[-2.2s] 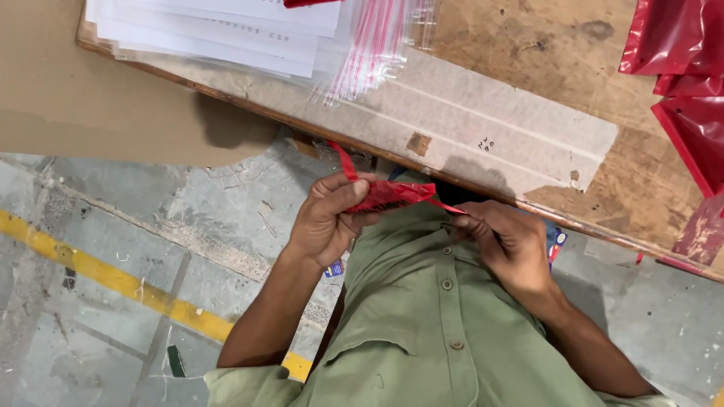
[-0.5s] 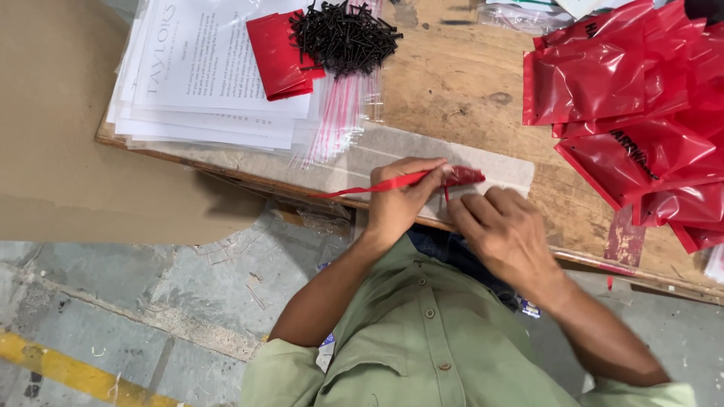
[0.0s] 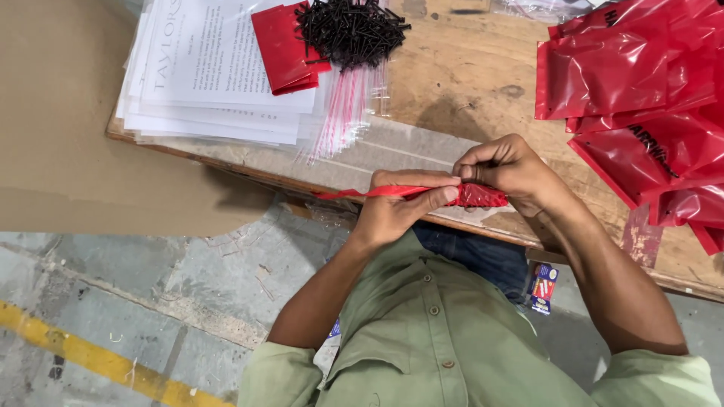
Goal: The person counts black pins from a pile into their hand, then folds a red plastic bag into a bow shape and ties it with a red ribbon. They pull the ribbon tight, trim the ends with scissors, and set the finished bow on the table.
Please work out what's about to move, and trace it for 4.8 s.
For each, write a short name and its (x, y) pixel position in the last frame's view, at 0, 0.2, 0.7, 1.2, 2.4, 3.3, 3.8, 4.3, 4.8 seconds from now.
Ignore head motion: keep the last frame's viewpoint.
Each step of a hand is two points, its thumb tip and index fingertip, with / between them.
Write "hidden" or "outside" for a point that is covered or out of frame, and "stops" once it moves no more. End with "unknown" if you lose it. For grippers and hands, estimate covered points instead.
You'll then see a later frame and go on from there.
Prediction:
folded red plastic bag (bow): (466, 196) (470, 198) (457, 156) (455, 159) (468, 155) (448, 149) (446, 142) (444, 135) (467, 143)
red ribbon: (385, 191) (376, 211) (376, 222) (374, 191) (373, 174) (372, 175) (331, 205) (462, 143) (381, 210)
left hand: (450, 193)/(453, 179) (450, 196)/(455, 182) (448, 177)/(453, 164) (435, 166)/(429, 171) (460, 163)/(445, 138) (444, 229)/(434, 192) (445, 157)/(450, 144) (464, 147)/(460, 142) (464, 158)/(466, 141)
right hand: (463, 174)/(458, 177) (462, 177)/(459, 180) (478, 154)/(477, 160) (473, 154)/(471, 158) (486, 148)/(483, 155) (469, 176)/(464, 157) (463, 174)/(462, 155) (471, 169)/(471, 148) (489, 142)/(485, 138)

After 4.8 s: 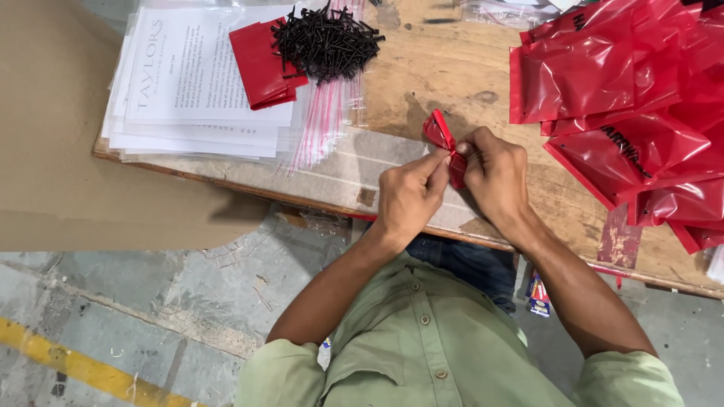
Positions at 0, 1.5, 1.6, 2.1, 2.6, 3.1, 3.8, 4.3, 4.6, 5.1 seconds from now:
folded red plastic bag (bow): (448, 150) (434, 165) (434, 153) (426, 151) (443, 173) (431, 156) (440, 155) (441, 169) (445, 169) (450, 157)
red ribbon: (366, 217) (333, 220) (335, 220) (333, 221) (386, 209) (398, 197) (417, 154) (426, 161) (434, 162) (433, 157)
left hand: (445, 165)/(446, 149) (433, 162)/(435, 155) (434, 163)/(434, 159) (425, 169)/(425, 162) (434, 159)/(440, 166) (433, 154)/(438, 160) (430, 155)/(433, 159) (428, 157)/(434, 163) (428, 158)/(434, 160) (436, 161)/(436, 157)
right hand: (471, 148)/(466, 145) (449, 144)/(440, 134) (450, 147)/(439, 138) (446, 149)/(433, 140) (458, 159)/(448, 142) (444, 169)/(446, 153) (460, 158)/(457, 152) (453, 161)/(457, 158) (458, 161)/(465, 161) (463, 157)/(466, 156)

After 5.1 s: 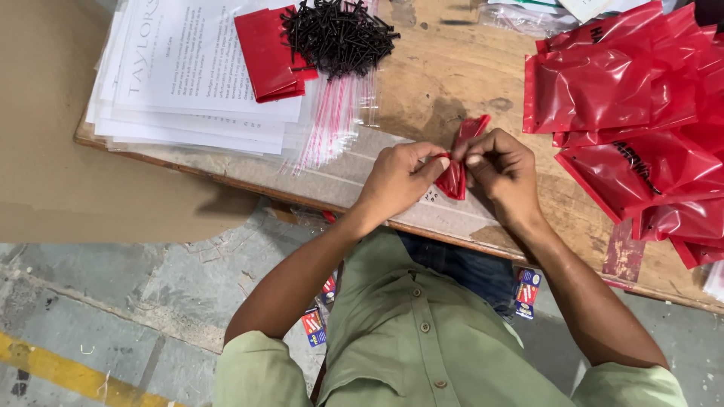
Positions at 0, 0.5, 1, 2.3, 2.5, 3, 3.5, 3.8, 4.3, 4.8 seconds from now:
folded red plastic bag (bow): (459, 158) (455, 169) (456, 172) (463, 163) (459, 167) (448, 193) (457, 188) (453, 183) (451, 175) (421, 186)
red ribbon: (441, 157) (446, 164) (443, 167) (363, 215) (360, 215) (357, 218) (457, 170) (358, 222) (359, 218) (391, 212)
left hand: (445, 162)/(444, 157) (445, 162)/(441, 162) (445, 164)/(444, 161) (462, 174)/(467, 155) (463, 173)/(464, 162) (460, 174)/(455, 168) (453, 177)/(455, 160) (454, 175)/(458, 162) (461, 182)/(462, 166) (436, 170)/(438, 171)
right hand: (472, 159)/(476, 159) (470, 161)/(475, 154) (464, 183)/(464, 162) (468, 165)/(469, 166) (469, 168)/(473, 163) (474, 168)/(466, 150) (469, 163)/(464, 156) (463, 152)/(465, 155) (466, 166)/(460, 172) (464, 185)/(465, 160)

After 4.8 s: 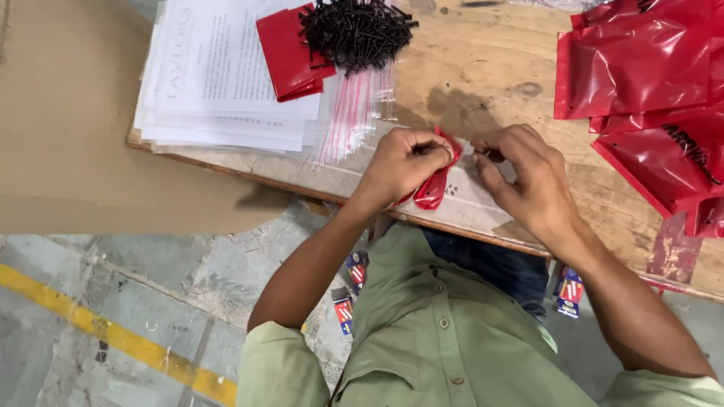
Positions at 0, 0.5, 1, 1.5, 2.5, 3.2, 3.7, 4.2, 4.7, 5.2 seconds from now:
folded red plastic bag (bow): (437, 172) (438, 179) (442, 166) (448, 164) (493, 36) (519, 55) stops
red ribbon: (404, 199) (453, 155) (448, 153) (441, 156) (423, 147) (401, 144) stops
wooden drawer: hidden hidden hidden hidden hidden hidden hidden hidden (527, 253) (563, 262)
small dark blade piece: hidden hidden hidden hidden hidden hidden (323, 235) (358, 236) (395, 238) (378, 281)
left hand: (447, 155)/(451, 155) (447, 151)/(450, 160) (448, 150)/(455, 152) (425, 140)/(424, 133) (392, 207)/(389, 189) (263, 186)/(257, 172) (336, 216)/(335, 215) (427, 211)/(426, 211) (403, 244)/(391, 240) (395, 270)/(382, 265)
right hand: (475, 169)/(474, 143) (464, 167)/(466, 143) (458, 170)/(460, 150) (465, 178)/(471, 164) (463, 68)/(464, 51) (485, 193)/(493, 180) (515, 272)/(517, 262) (534, 281)/(538, 272) (560, 316)/(562, 304) (617, 313)/(618, 287)

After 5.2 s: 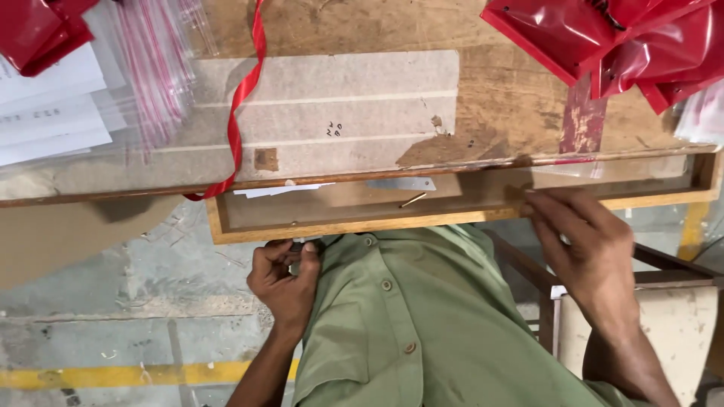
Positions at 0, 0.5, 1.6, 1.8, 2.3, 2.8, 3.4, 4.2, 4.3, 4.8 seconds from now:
red ribbon: (238, 102) (238, 102) (238, 102) (238, 102) (238, 102) (238, 102) (238, 102) (292, 108) (293, 113) (318, 137)
long steel cutter blade: (402, 183) (402, 183) (403, 198) (404, 197) (403, 197) (411, 194) (418, 136) (311, 142) (314, 142) (335, 169)
small dark blade piece: (294, 267) (301, 246) (309, 245) stops
left hand: (309, 247)/(293, 246) (310, 246)/(295, 247) (315, 248)/(299, 247) (315, 248)/(299, 246) (297, 261)/(276, 253) (377, 217)/(390, 195) (284, 182)/(230, 154) (293, 204)/(290, 180) (309, 215)/(306, 189) (316, 241)/(204, 232)
right hand: (534, 220)/(530, 194) (438, 204)/(428, 187) (415, 213)/(419, 199) (416, 213)/(419, 197) (416, 211)/(425, 197) (422, 210)/(420, 191) (409, 167)/(403, 146) (329, 188)/(324, 172) (334, 185)/(326, 171) (342, 211)/(333, 202)

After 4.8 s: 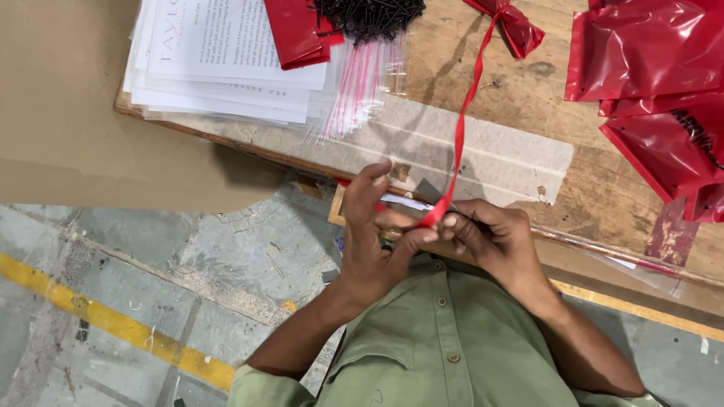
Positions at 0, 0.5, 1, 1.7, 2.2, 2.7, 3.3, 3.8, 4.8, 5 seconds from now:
red ribbon: (458, 158) (465, 167) (451, 131) (485, 176) (459, 140) (475, 199) (468, 184) (455, 176) (435, 163) (432, 160)
long steel cutter blade: (437, 197) (438, 214) hidden hidden (492, 207) (512, 184) (497, 185) (515, 176) (529, 201) (522, 202)
left hand: (430, 231)/(383, 179) (413, 154)/(474, 143) (463, 116)/(476, 91) (445, 201)/(481, 149) (476, 196)/(488, 191) (489, 207)/(487, 193) (458, 181)/(455, 174) (431, 171)/(429, 157) (496, 214)/(490, 204) (496, 209)/(489, 197)
right hand: (450, 221)/(442, 213) (455, 233)/(450, 229) (468, 248)/(453, 227) (484, 227)/(482, 222) (506, 224)/(502, 222) (514, 204)/(509, 203) (506, 204)/(502, 202) (523, 194)/(518, 196) (528, 212)/(524, 211) (529, 209)/(524, 205)

